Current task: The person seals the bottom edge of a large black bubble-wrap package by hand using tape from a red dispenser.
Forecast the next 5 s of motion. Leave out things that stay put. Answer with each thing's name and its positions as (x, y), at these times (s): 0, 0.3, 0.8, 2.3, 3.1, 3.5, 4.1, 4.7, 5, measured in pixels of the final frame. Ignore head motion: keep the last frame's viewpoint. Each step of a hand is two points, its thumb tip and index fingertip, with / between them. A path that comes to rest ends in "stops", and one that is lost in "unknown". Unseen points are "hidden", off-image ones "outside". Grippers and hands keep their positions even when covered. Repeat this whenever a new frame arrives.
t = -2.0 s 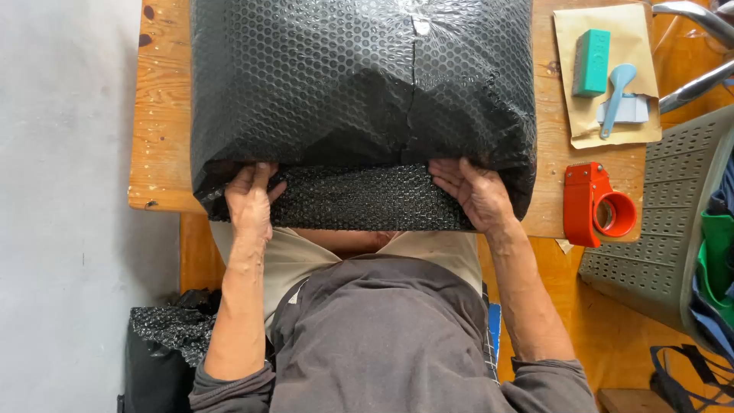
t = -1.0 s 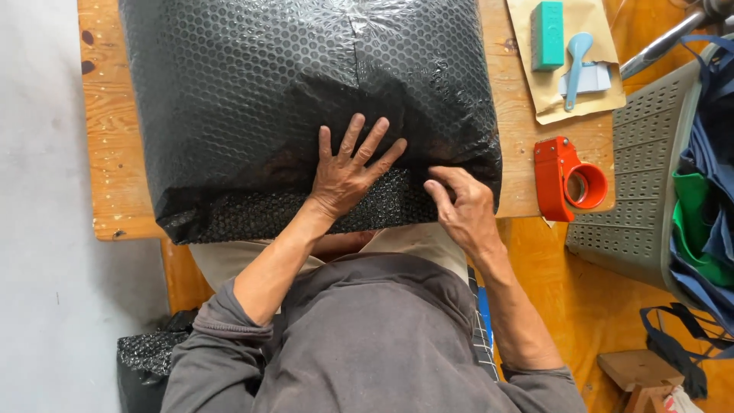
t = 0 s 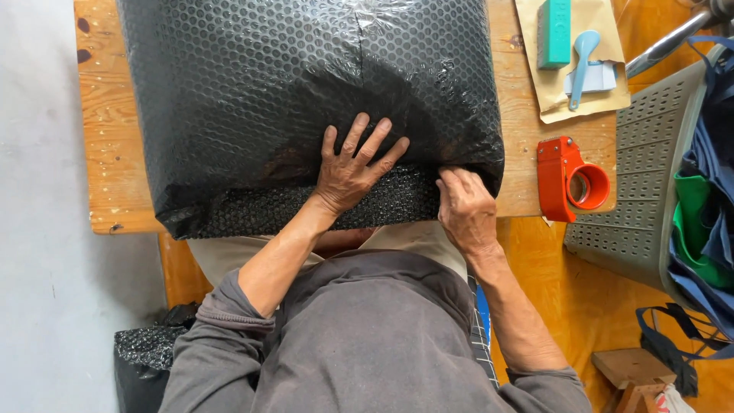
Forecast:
red tape dispenser: (568, 181) (568, 181) (568, 181) (568, 181) (568, 181) (568, 181) (568, 181) (569, 175) (528, 248)
left hand: (389, 152)/(409, 140) (391, 155)/(407, 142) (431, 174)/(434, 166) (207, 184)/(207, 188) (218, 187)/(203, 179) (186, 180)/(199, 176) (201, 185)/(205, 177) (365, 231)/(361, 205) (396, 239)/(408, 224)
right hand: (438, 179)/(441, 173) (435, 184)/(445, 173) (395, 219)/(406, 215) (435, 158)/(439, 161) (244, 197)/(245, 172) (252, 201)/(249, 170) (445, 163)/(434, 167) (542, 191)/(570, 196) (529, 263)/(532, 255)

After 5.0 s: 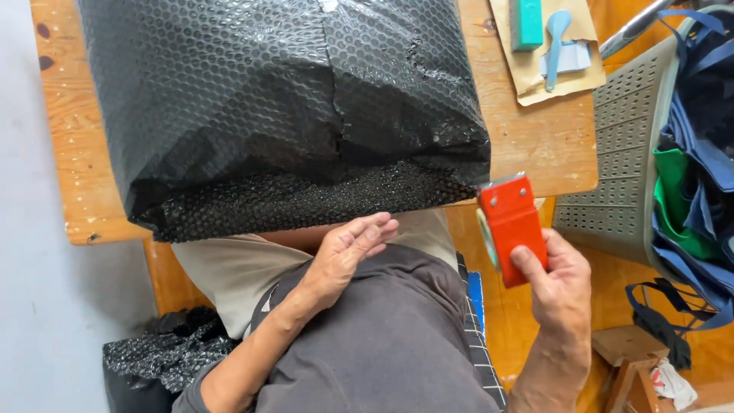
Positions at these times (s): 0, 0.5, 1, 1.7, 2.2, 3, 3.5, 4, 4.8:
red tape dispenser: (510, 229) (378, 253) (359, 256) (359, 262) (358, 257) (365, 230) (564, 161) (557, 170) (557, 170)
piece of clear tape: hidden hidden hidden (315, 236) (312, 234) (351, 224) (387, 216) (415, 219) (504, 226)
left hand: (376, 227)/(388, 213) (331, 218)/(343, 207) (322, 218)/(325, 211) (298, 211)/(302, 206) (297, 209)/(301, 202) (382, 285)/(401, 269) (332, 250)/(368, 206) (322, 215)/(397, 198) (355, 240)/(338, 168)
right hand: (510, 243)/(513, 235) (378, 272)/(382, 268) (361, 292)/(378, 267) (360, 298)/(373, 273) (356, 289)/(370, 269) (371, 266)/(382, 258) (522, 176)/(568, 185) (448, 219)/(449, 197) (511, 235)/(511, 242)

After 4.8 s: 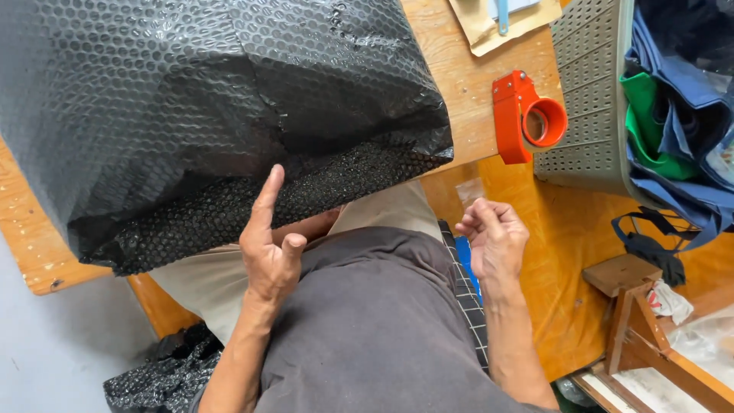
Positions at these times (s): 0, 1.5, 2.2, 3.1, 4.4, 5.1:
large black bubble-wrap package: (218, 117) (218, 117) (217, 114) (223, 114) (211, 113) (202, 118)
piece of clear tape: (470, 192) (464, 176) stops
left hand: (302, 246)/(276, 170) (199, 201)/(204, 194) (239, 171)/(232, 158) (55, 213)/(142, 193) (238, 127)/(240, 131) (240, 129)/(241, 134)
right hand: (480, 200)/(481, 207) (387, 214)/(386, 207) (290, 171)/(286, 148) (360, 126)/(350, 120) (331, 167)/(333, 145) (291, 212)/(291, 208)

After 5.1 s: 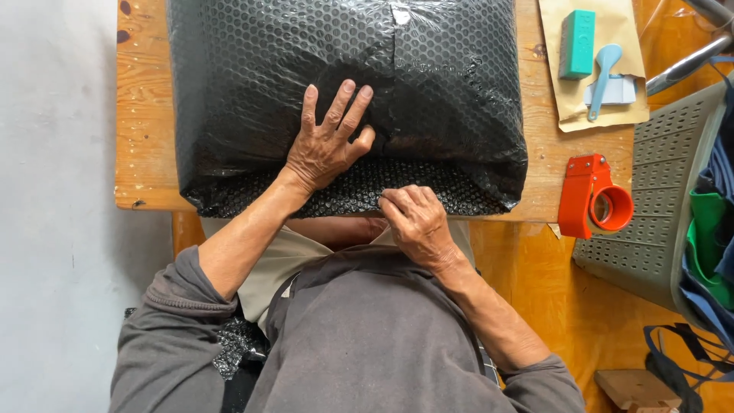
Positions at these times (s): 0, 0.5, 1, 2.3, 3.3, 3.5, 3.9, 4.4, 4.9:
large black bubble-wrap package: (349, 106) (347, 103) (344, 84) (346, 78) (349, 80) (350, 78) (349, 75) (353, 72) (354, 59)
left hand: (367, 125)/(370, 128) (364, 156)/(369, 132) (371, 144)/(361, 133) (370, 124)/(355, 128) (382, 119)/(400, 112) (379, 118)/(399, 112) (384, 123)/(393, 117) (386, 120)/(388, 117) (374, 140)/(359, 124)
right hand: (385, 206)/(381, 204) (387, 194)/(384, 198) (376, 137)/(386, 141) (396, 134)/(414, 128) (486, 175)/(479, 168) (495, 160)/(498, 157) (504, 145)/(518, 149) (413, 139)/(424, 120) (410, 119)/(418, 125)

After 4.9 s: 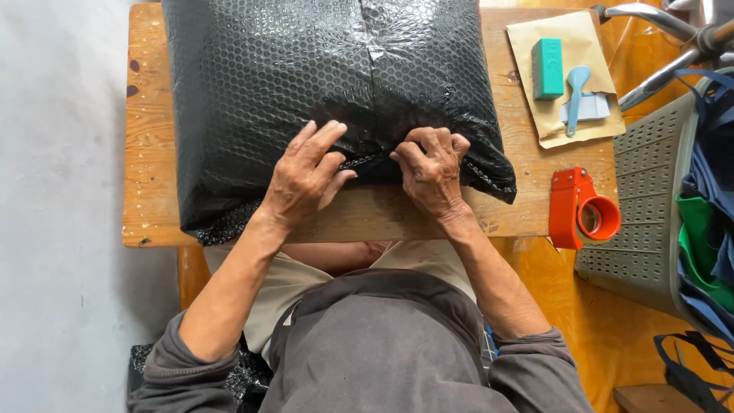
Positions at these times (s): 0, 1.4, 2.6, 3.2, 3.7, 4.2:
left hand: (359, 170)/(344, 157) (327, 161)/(327, 153) (262, 174)/(263, 170) (263, 171)/(257, 163) (362, 187)/(369, 180) (339, 152)/(338, 153)

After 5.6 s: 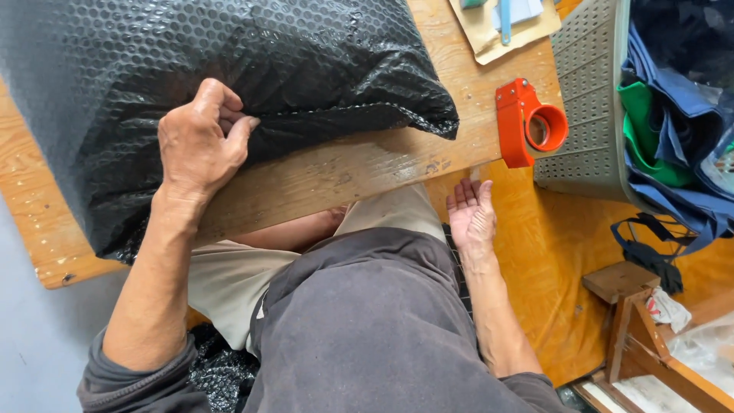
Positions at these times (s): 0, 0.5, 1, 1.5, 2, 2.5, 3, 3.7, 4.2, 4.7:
large black bubble-wrap package: (224, 86) (218, 93) (216, 89) (208, 87) (196, 96) (194, 94) (192, 94) (203, 87) (194, 90) (194, 90)
piece of clear tape: (474, 176) (475, 174) (350, 203) (245, 172) (220, 170) (222, 161) (225, 169) (231, 194) (256, 133) (253, 137)
left hand: (248, 122)/(236, 109) (244, 124)/(224, 113) (242, 126)/(221, 113) (239, 130)/(222, 114) (236, 135)/(218, 114) (183, 177)/(186, 170) (180, 161)/(180, 158) (185, 159)/(185, 153) (183, 161)/(182, 157) (253, 144)/(240, 149)
right hand: (489, 181)/(474, 181) (477, 175)/(479, 179) (365, 219)/(373, 201) (260, 156)/(264, 149) (237, 166)/(242, 148) (240, 159)/(242, 138) (239, 159)/(245, 145) (250, 177)/(252, 164) (272, 130)/(276, 110) (272, 140)/(279, 111)

